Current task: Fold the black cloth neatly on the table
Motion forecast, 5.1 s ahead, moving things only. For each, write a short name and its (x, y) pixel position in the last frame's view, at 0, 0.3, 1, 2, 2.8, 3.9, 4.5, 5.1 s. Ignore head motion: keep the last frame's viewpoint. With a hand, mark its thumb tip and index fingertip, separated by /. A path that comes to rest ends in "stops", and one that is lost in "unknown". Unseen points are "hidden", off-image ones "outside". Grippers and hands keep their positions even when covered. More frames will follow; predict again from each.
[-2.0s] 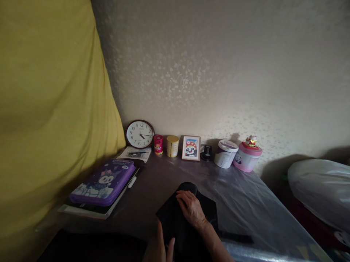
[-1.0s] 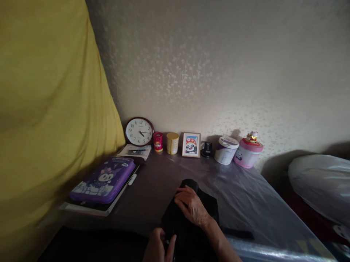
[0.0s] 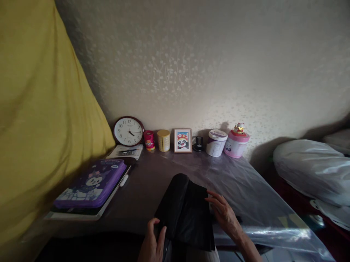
left hand: (160, 225)/(161, 221) (162, 228)/(165, 211) (161, 231)/(164, 212) (164, 236)/(168, 225) (161, 226)/(151, 210) (161, 224)/(163, 209) stops
right hand: (212, 203)/(205, 200) (210, 212)/(202, 213) (179, 187)/(174, 187) (179, 196)/(174, 195) (170, 185)/(167, 185) (208, 208)/(200, 205) (208, 213)/(197, 209) (195, 198)/(189, 198)

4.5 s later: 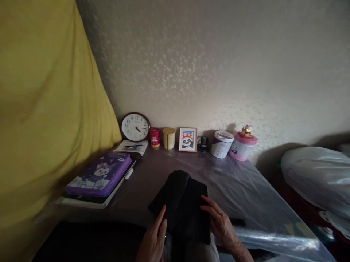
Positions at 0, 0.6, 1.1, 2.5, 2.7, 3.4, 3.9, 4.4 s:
left hand: (164, 218)/(164, 207) (164, 220)/(164, 208) (167, 222)/(167, 208) (163, 225)/(160, 210) (162, 221)/(157, 204) (161, 221)/(165, 207) (162, 219)/(164, 207) (162, 223)/(165, 207)
right hand: (211, 213)/(200, 209) (199, 197)/(193, 196) (175, 184)/(169, 185) (171, 190)/(167, 189) (168, 187)/(165, 188) (190, 179)/(185, 177) (208, 211)/(199, 208) (198, 200)/(193, 201)

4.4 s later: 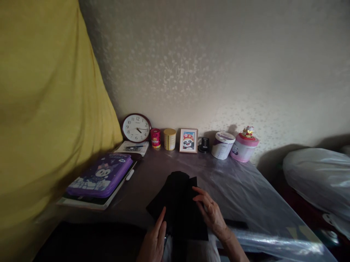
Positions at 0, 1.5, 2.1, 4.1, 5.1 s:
left hand: (162, 224)/(166, 208) (167, 227)/(165, 208) (168, 229)/(168, 212) (165, 225)/(163, 208) (165, 238)/(161, 209)
right hand: (198, 201)/(194, 202) (166, 190)/(163, 192) (172, 199)/(167, 198) (194, 198)/(188, 197) (169, 190)/(166, 191)

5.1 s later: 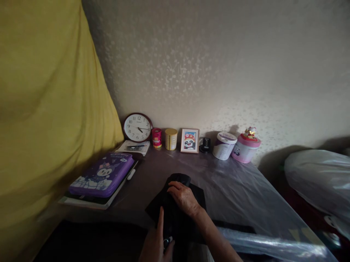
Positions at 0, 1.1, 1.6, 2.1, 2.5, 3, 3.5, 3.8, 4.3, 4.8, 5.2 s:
left hand: (166, 239)/(162, 210) (169, 238)/(171, 220) (169, 238)/(171, 214) (167, 237)/(165, 214) (167, 237)/(164, 215) (167, 236)/(163, 215) (167, 236)/(164, 216) (167, 235)/(163, 215) (165, 234)/(165, 214) (163, 236)/(162, 212) (160, 247)/(176, 219)
right hand: (171, 191)/(167, 192) (170, 191)/(167, 192) (173, 194)/(169, 194) (179, 183)/(175, 180) (189, 182)/(184, 179) (207, 197)/(202, 195) (209, 199)/(203, 194) (205, 203)/(197, 201) (183, 189)/(178, 190) (172, 186)/(168, 187) (171, 187)/(167, 188)

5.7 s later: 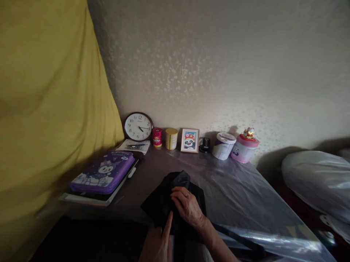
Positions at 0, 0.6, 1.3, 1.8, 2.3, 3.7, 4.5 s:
left hand: (164, 236)/(170, 214) (166, 234)/(165, 214) (165, 234)/(162, 215) (164, 234)/(162, 215) (164, 234)/(163, 212) (163, 234)/(167, 214) (163, 233)/(164, 213)
right hand: (174, 197)/(169, 196) (180, 184)/(175, 181) (206, 195)/(201, 193) (197, 194)/(196, 188) (180, 183)/(180, 176) (176, 195)/(171, 194) (201, 188)/(197, 185)

